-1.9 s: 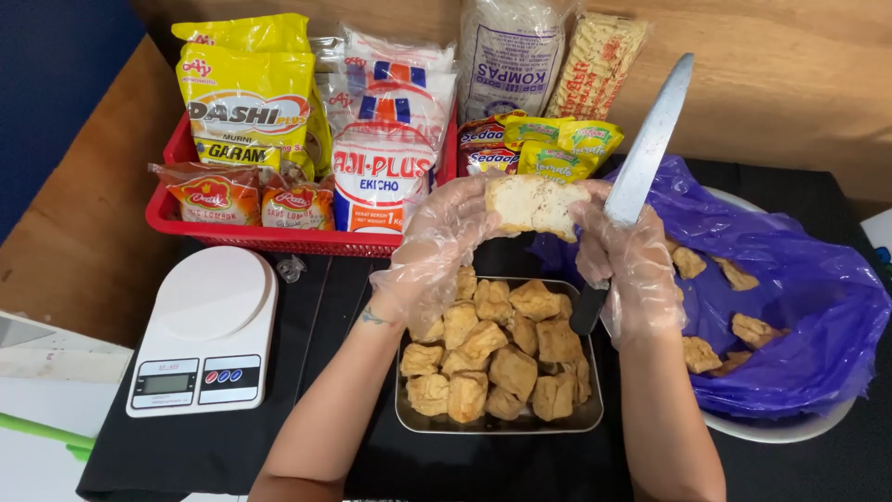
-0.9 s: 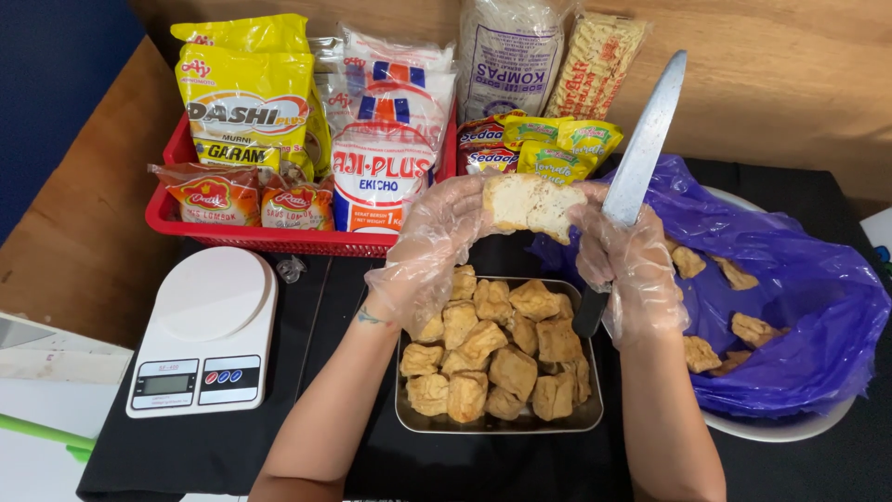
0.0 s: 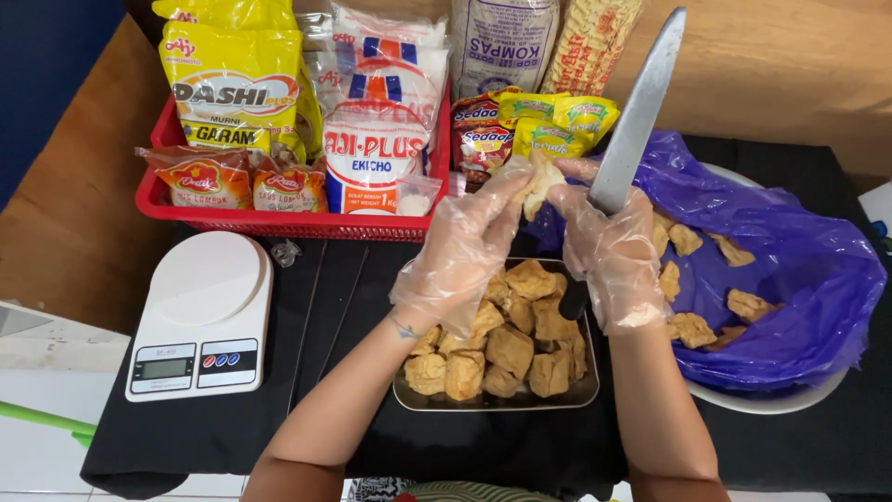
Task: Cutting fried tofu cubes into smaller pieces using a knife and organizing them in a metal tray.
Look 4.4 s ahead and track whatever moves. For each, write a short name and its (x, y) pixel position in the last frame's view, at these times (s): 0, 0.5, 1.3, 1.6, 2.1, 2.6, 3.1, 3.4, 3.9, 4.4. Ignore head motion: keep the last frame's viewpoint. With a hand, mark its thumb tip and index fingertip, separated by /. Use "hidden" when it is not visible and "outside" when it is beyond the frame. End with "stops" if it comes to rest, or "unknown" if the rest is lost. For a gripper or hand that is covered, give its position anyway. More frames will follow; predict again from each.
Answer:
kitchen knife with black handle: (620, 160) (622, 159) (426, 216) (423, 227) (401, 255) (534, 208) (706, 200) (693, 214) (681, 226) (684, 242)
fried tofu cube: (537, 183) (537, 198) hidden hidden (445, 258) (457, 262) stops
left hand: (516, 212)/(530, 168) (508, 228)/(550, 193) (214, 110)/(236, 156) (183, 117)/(217, 165) (196, 117)/(223, 165) (220, 112)/(243, 163) (291, 118)/(300, 180) (347, 127)/(355, 173) stops
right hand: (550, 193)/(555, 171) (537, 201)/(559, 173) (433, 276)/(427, 263) (439, 277)/(430, 271) (451, 286)/(439, 292) (528, 260)/(521, 232) (684, 239)/(688, 240) (666, 259)/(688, 252) (658, 276)/(676, 257) (665, 307)/(673, 275)

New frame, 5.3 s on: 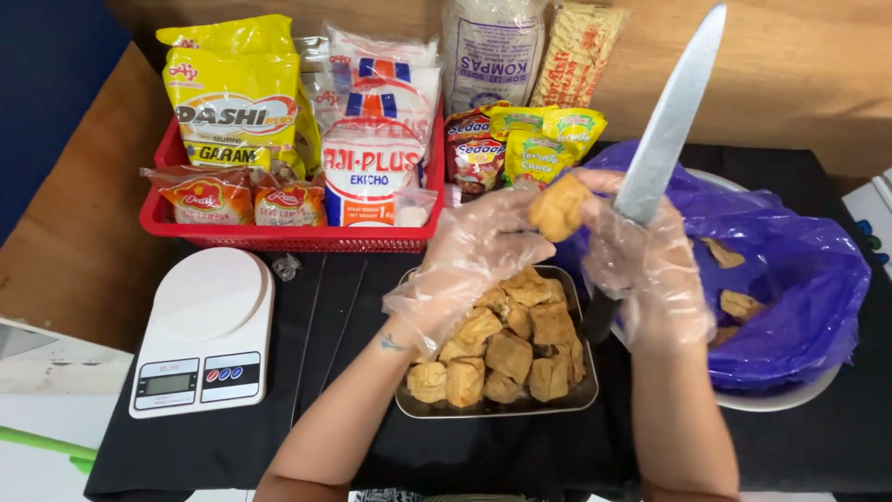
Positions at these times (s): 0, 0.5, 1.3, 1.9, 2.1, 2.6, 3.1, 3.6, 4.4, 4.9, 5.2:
kitchen knife with black handle: (655, 160) (608, 160) (583, 171) (599, 168) (618, 162) (598, 169) (624, 165) (576, 166) (470, 205) (469, 204) (482, 193)
fried tofu cube: (559, 208) (514, 213) (507, 216) (509, 222) (517, 211) (522, 203) (521, 202) (494, 182) (423, 156) (422, 155) (443, 166)
left hand: (547, 252)/(542, 197) (503, 213)/(502, 187) (505, 222)/(498, 187) (520, 238)/(518, 208) (528, 242)/(514, 187) (518, 217)/(504, 169) (505, 188)/(503, 171) (500, 185)/(488, 141) (423, 173)/(409, 130) (420, 171)/(406, 127) (453, 186)/(438, 135)
right hand: (578, 206)/(577, 176) (545, 224)/(542, 201) (551, 247)/(535, 219) (523, 234)/(526, 214) (525, 225)/(529, 205) (522, 214)/(529, 189) (539, 216)/(542, 195) (580, 198)/(575, 145) (481, 274)/(491, 202) (482, 273)/(489, 203) (485, 267)/(505, 199)

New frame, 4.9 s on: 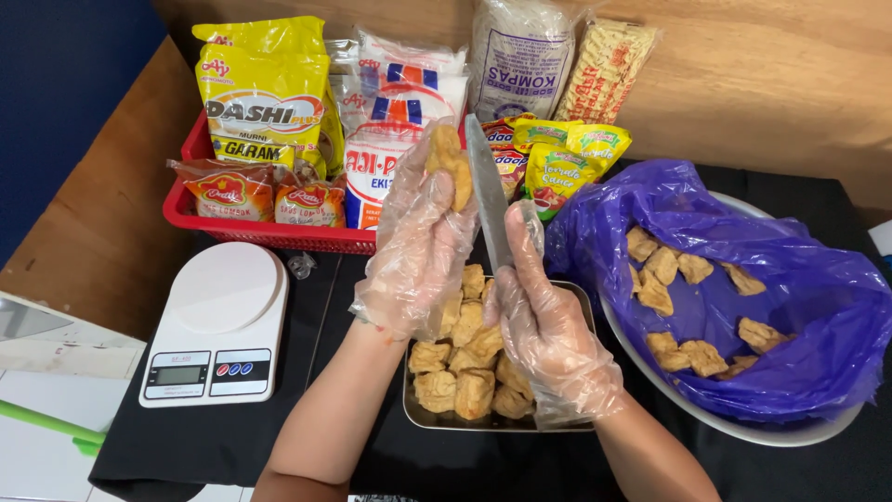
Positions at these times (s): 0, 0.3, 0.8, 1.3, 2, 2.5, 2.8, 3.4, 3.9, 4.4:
kitchen knife with black handle: (492, 216) (506, 205) (542, 187) (567, 183) (508, 212) (537, 177) (492, 205) (498, 205) (612, 193) (634, 186)
fried tofu cube: (449, 165) (471, 178) (515, 212) (534, 227) (483, 188) (523, 224) (494, 213) (488, 195) (533, 213) (538, 220)
left hand: (444, 180)/(432, 134) (477, 197)/(465, 144) (520, 233)/(519, 170) (546, 257)/(548, 187) (467, 183)/(472, 144) (521, 226)/(532, 200) (488, 199)/(499, 177) (515, 217)/(495, 149) (516, 228)/(527, 166) (520, 227)/(535, 181)
right hand: (500, 286)/(512, 216) (504, 280)/(529, 213) (532, 268)/(562, 201) (555, 251)/(597, 186) (516, 272)/(530, 204) (536, 256)/(561, 184) (507, 278)/(519, 206) (508, 267)/(530, 186) (551, 222)/(560, 224) (567, 223)/(587, 217)

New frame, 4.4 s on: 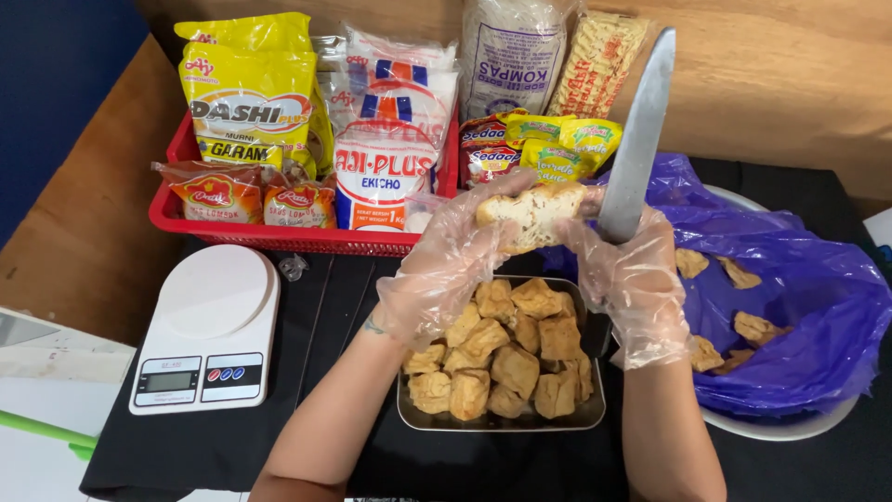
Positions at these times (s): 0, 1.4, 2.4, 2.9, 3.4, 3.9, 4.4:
left hand: (514, 226)/(528, 178) (512, 208)/(523, 179) (502, 202)/(512, 183) (500, 199)/(509, 182) (507, 202)/(515, 182) (497, 201)/(502, 191) (500, 198)/(505, 191)
right hand: (562, 220)/(582, 213) (575, 208)/(581, 201) (565, 208)/(568, 219) (566, 219)/(577, 198) (570, 227)/(567, 204) (568, 224)/(572, 190) (574, 235)/(568, 191)

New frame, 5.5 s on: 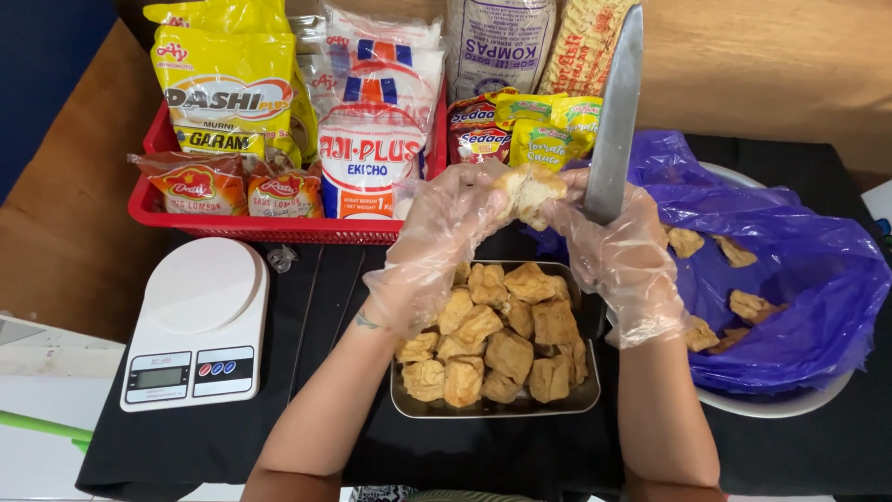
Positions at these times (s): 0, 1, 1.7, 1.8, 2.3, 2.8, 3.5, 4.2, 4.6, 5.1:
kitchen knife with black handle: (609, 165) (618, 163) (638, 165) (646, 167) (635, 170) (429, 285) (407, 332) (604, 289) (706, 267) (706, 291)
fried tofu cube: (531, 192) (540, 197) (545, 216) (553, 214) (555, 229) (425, 360) (423, 374) stops
left hand: (498, 189)/(493, 177) (522, 228)/(502, 167) (517, 206)/(520, 177) (494, 188)/(498, 167) (312, 142)/(313, 188) (244, 129)/(279, 182) (244, 131)/(277, 169) (240, 130)/(274, 170) (302, 133)/(318, 172) (327, 135)/(341, 177)
right hand: (544, 208)/(560, 188) (546, 210)/(549, 175) (555, 200)/(563, 196) (560, 200)/(569, 194) (565, 216)/(574, 210) (427, 346)/(432, 348) (428, 371)/(430, 349) (474, 322)/(471, 311) (686, 305)/(702, 289) (698, 328)/(715, 336)

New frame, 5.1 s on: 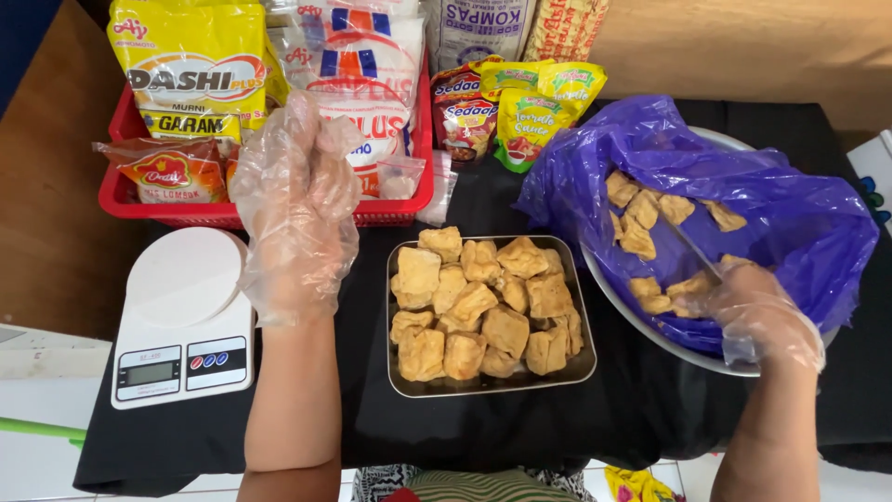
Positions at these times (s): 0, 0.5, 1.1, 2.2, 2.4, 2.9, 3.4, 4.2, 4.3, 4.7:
kitchen knife with black handle: (697, 254) (677, 138) (625, 116) (635, 115) (634, 118) (634, 118) (619, 124) (662, 179) (645, 169) (553, 98)
fried tofu cube: (691, 294) (548, 199) (490, 141) (489, 148) (496, 145) (486, 136) (475, 140) (460, 174) (446, 164) (420, 116)
left hand: (303, 104)/(322, 150) (553, 251)/(540, 166) (492, 181)/(483, 130) (479, 179)/(481, 137) (477, 185)/(481, 137) (481, 160)/(489, 120) (497, 177)/(485, 125) (455, 167)/(443, 151) (448, 161)/(437, 144) (432, 135)/(437, 88)
right hand: (689, 291)/(705, 297) (579, 198)/(583, 169) (547, 180)/(546, 168) (565, 170)/(562, 157) (567, 153)/(557, 142) (577, 159)/(549, 152) (563, 169)/(554, 142) (656, 129)/(608, 121) (605, 125)/(557, 144) (545, 168)/(566, 98)

